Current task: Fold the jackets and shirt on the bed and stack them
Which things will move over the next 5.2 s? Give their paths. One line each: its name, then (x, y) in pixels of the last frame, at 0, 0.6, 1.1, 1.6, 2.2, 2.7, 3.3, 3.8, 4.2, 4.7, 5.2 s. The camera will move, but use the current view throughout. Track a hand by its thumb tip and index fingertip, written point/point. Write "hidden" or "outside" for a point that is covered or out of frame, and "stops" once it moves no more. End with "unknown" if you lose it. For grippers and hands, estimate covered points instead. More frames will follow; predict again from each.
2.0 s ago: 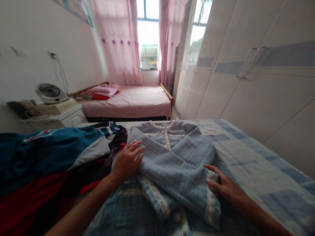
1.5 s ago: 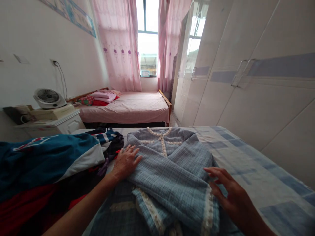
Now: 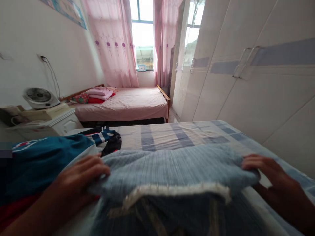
light blue plaid jacket with lace trim: (172, 178) (173, 200) (172, 168) (163, 160) (163, 163) (166, 162) (164, 164) (164, 164) (164, 164) (162, 165) (192, 158)
left hand: (103, 187)/(111, 181) (109, 187)/(108, 188) (117, 150)/(117, 144) (128, 152)/(122, 143) (118, 154)/(119, 149) (131, 136)/(130, 138) (151, 151)/(151, 141) (137, 145)/(137, 138) (130, 156)/(124, 145) (125, 157)/(128, 159) (193, 131)/(193, 133)
right hand: (245, 177)/(243, 171) (234, 180)/(228, 179) (230, 142)/(222, 141) (200, 171)/(190, 154) (208, 159)/(199, 154) (200, 131)/(201, 133) (185, 145)/(186, 139) (182, 135)/(182, 128) (163, 146)/(165, 139) (161, 141)/(164, 133) (184, 176)/(172, 167)

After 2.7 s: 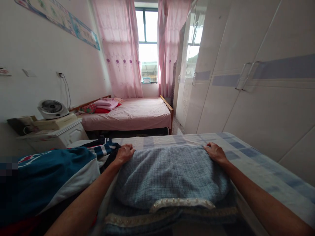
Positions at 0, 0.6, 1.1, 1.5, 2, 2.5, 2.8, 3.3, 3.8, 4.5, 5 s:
light blue plaid jacket with lace trim: (170, 180) (168, 183) (168, 183) (168, 183) (166, 185) (198, 179) (214, 186) (208, 183) (208, 183) (210, 181) (212, 182)
left hand: (133, 149)/(132, 152) (153, 167)/(153, 155) (139, 160)/(139, 153) (131, 173)/(126, 159) (126, 176)/(129, 176) (198, 150)/(199, 152) (236, 164)/(235, 167) (214, 222)/(216, 198) (217, 222)/(214, 198) (211, 216)/(209, 197) (200, 207)/(206, 190)
right hand: (205, 146)/(207, 147) (190, 162)/(191, 154) (186, 150)/(186, 142) (166, 162)/(168, 153) (164, 157)/(168, 147) (190, 202)/(177, 189) unknown

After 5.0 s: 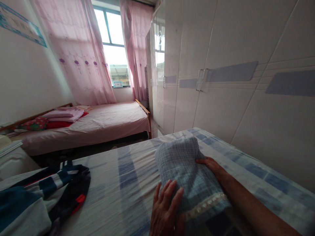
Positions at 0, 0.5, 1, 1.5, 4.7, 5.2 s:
light blue plaid jacket with lace trim: (190, 177) (191, 136) (195, 138) (196, 145) stops
left hand: (180, 210)/(183, 191) (171, 199)/(168, 180) (173, 199)/(174, 188) (174, 201)/(176, 193) (202, 224)/(195, 198) outside/(214, 227)
right hand: (196, 162)/(193, 159) (202, 126)/(202, 123) (206, 144)/(206, 147) (228, 152)/(233, 150) (226, 155)/(225, 150) unknown

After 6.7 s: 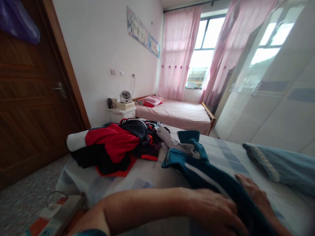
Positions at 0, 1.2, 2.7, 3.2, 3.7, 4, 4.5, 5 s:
teal varsity jacket with letter A: (207, 174) (192, 180) (200, 170) (195, 167) (196, 160) (204, 164) (204, 166) (199, 166)
left hand: outside/(244, 231) (179, 154)/(180, 149) (172, 115)/(170, 112) (164, 161)/(163, 160) (177, 149)/(177, 145) (191, 167)/(183, 148) (185, 157)/(187, 158) (178, 162)/(176, 165)
right hand: (237, 181)/(233, 176) (225, 147)/(219, 146) (263, 144)/(260, 138) (228, 198)/(224, 191) (229, 181)/(221, 177) (240, 179)/(231, 172) (234, 179)/(228, 170) (225, 185)/(228, 174)

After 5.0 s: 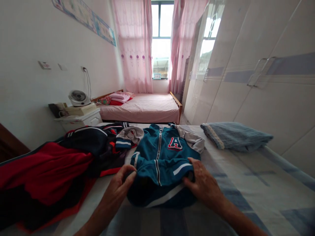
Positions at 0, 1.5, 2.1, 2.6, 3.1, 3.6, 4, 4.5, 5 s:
teal varsity jacket with letter A: (162, 163) (163, 167) (167, 99) (168, 169) (164, 161) (164, 161) (164, 161) (163, 156) (165, 149)
left hand: (136, 171)/(137, 173) (118, 205)/(131, 182) (112, 58)/(119, 55) (122, 198)/(136, 189) (139, 172)/(143, 166) (153, 150)/(152, 144) (153, 151)/(153, 144) (123, 139)/(118, 140) (119, 104)/(124, 104)
right hand: (187, 171)/(189, 159) (219, 174)/(213, 166) (247, 67)/(236, 65) (239, 195)/(227, 188) (232, 189)/(224, 176) (166, 140)/(166, 133) (168, 141)/(169, 136) stops

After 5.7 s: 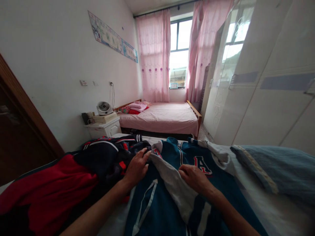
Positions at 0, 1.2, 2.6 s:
left hand: (146, 165)/(153, 152) (149, 155)/(150, 150) (151, 166)/(148, 156)

